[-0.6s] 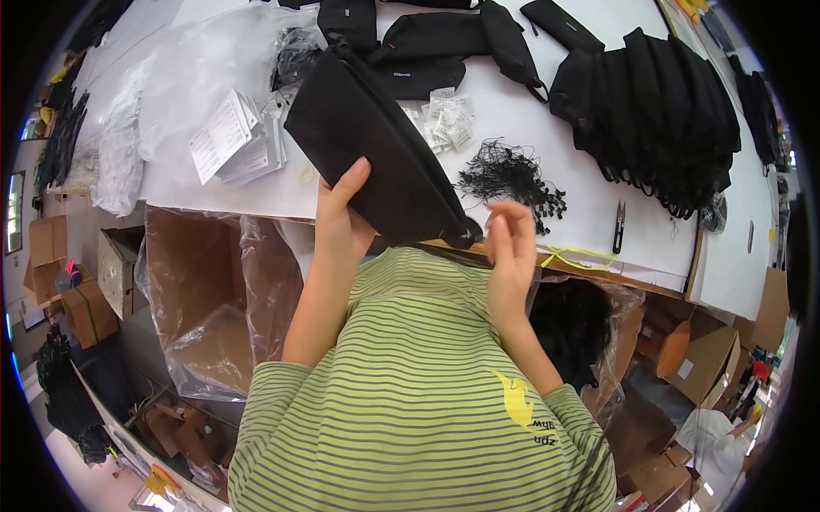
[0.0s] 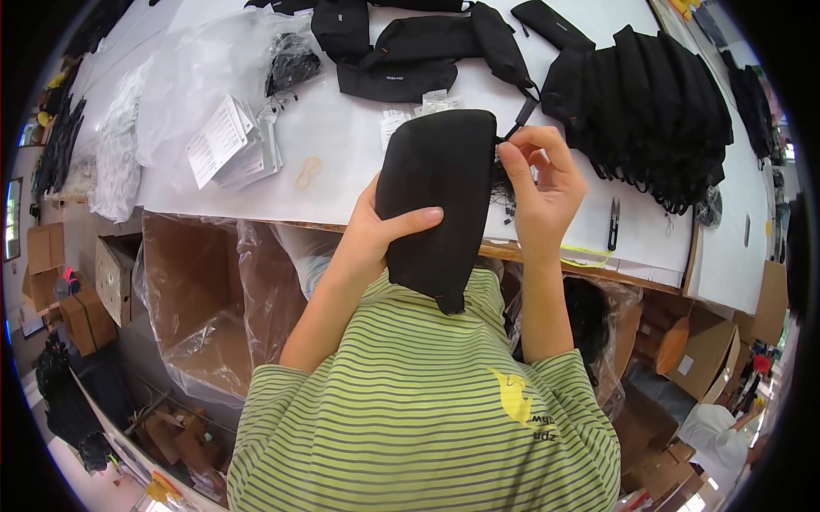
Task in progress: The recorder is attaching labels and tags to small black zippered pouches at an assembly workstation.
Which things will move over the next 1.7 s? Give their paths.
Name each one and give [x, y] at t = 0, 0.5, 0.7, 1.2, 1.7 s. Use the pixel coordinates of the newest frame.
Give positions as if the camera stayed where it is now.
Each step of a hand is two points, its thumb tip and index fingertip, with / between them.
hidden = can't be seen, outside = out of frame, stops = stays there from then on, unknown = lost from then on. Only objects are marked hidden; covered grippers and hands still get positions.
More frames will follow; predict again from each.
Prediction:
black zippered pouch: [436, 205] [400, 182] [374, 164] [380, 153] [424, 205]
left hand: [442, 215]/[429, 172] [391, 170]/[399, 152] [351, 150]/[372, 143] [337, 149]/[359, 132] [379, 191]/[365, 146]
right hand: [500, 147]/[511, 143] [446, 229]/[458, 218] [433, 255]/[443, 243] [443, 226]/[455, 194] [484, 207]/[487, 163]

